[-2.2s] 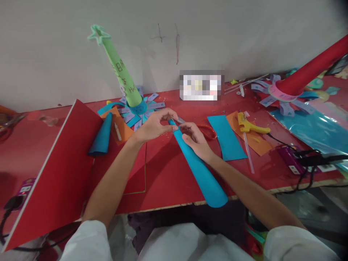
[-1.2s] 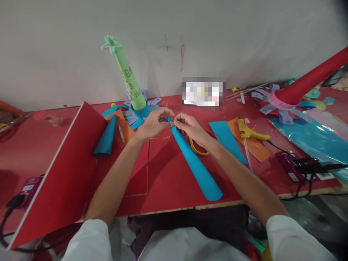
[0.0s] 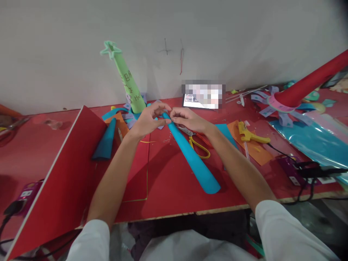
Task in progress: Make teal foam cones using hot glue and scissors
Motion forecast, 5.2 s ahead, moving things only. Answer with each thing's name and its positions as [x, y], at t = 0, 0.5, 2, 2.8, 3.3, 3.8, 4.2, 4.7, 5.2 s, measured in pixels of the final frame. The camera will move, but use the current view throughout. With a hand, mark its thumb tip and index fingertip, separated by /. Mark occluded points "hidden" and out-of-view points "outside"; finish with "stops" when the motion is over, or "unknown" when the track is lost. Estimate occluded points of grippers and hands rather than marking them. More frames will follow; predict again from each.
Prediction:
long rolled teal foam cone: [194, 159] [193, 159] [177, 138] [176, 132] [174, 139] [175, 139] [175, 140] [175, 138] [198, 187]
left hand: [174, 123]/[170, 112] [174, 124]/[170, 114] [142, 122]/[137, 122] [140, 123]/[136, 123] [141, 123]/[135, 122] [141, 123]/[136, 122] [141, 124]/[136, 121] [140, 123]/[134, 121] [167, 139]/[164, 133]
right hand: [170, 119]/[175, 122] [170, 119]/[176, 123] [199, 131]/[193, 131] [198, 141]/[199, 147] [197, 153]/[200, 156] [194, 153]/[196, 156] [192, 154]/[190, 157] [206, 150]/[204, 155] [183, 140]/[177, 144]

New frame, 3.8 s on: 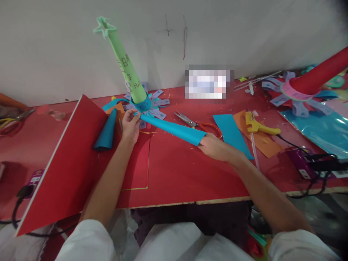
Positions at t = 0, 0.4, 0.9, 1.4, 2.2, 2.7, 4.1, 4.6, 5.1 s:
long rolled teal foam cone: [176, 129] [176, 130] [176, 128] [199, 177] [206, 187] [204, 186] [192, 164] [168, 120] [166, 117]
left hand: [141, 113]/[136, 112] [141, 113]/[136, 111] [140, 113]/[134, 111] [167, 129]/[164, 123] [173, 127]/[173, 130] [168, 123]/[169, 124] [165, 119]/[169, 125] [129, 90]/[129, 96] [126, 92]/[126, 96]
right hand: [195, 144]/[197, 146] [194, 144]/[191, 147] [208, 140]/[206, 146] [184, 130]/[178, 134] [173, 142]/[172, 148] [175, 140]/[174, 146] [177, 136]/[174, 145] [202, 119]/[202, 130] [194, 132]/[187, 133]

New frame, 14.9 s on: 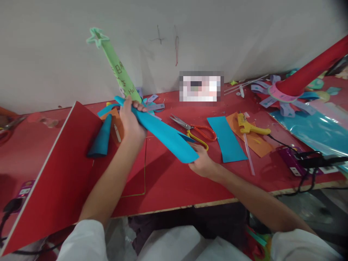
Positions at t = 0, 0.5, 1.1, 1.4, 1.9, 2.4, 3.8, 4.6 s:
long rolled teal foam cone: [163, 133] [173, 149] [176, 156] [178, 157] [177, 158] [179, 162] [187, 162] [188, 163]
left hand: [130, 95]/[130, 103] [162, 97]/[157, 107] [179, 111]/[171, 114] [180, 111]/[171, 116] [183, 115]/[175, 117] [184, 114]/[175, 119] [178, 119]/[174, 125] [184, 119]/[177, 123]
right hand: [185, 156]/[186, 163] [185, 132]/[172, 140] [172, 152]/[169, 141] [177, 149]/[169, 144] [172, 151]/[168, 144] [177, 150]/[169, 143] [179, 140]/[182, 126] [179, 140]/[182, 127]

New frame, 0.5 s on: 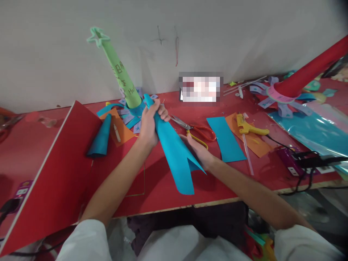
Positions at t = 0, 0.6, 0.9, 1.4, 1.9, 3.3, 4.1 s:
long rolled teal foam cone: [172, 149] [176, 156] [177, 157] [176, 157] [179, 162] [187, 162] [188, 163]
left hand: [162, 97]/[157, 107] [179, 110]/[171, 114] [180, 110]/[171, 116] [183, 115]/[175, 117] [183, 114]/[175, 118] [178, 119]/[174, 125] [183, 119]/[177, 123]
right hand: [185, 132]/[171, 140] [172, 151]/[169, 141] [177, 148]/[168, 143] [171, 151]/[168, 144] [177, 149]/[169, 143] [179, 140]/[181, 126] [179, 139]/[182, 127]

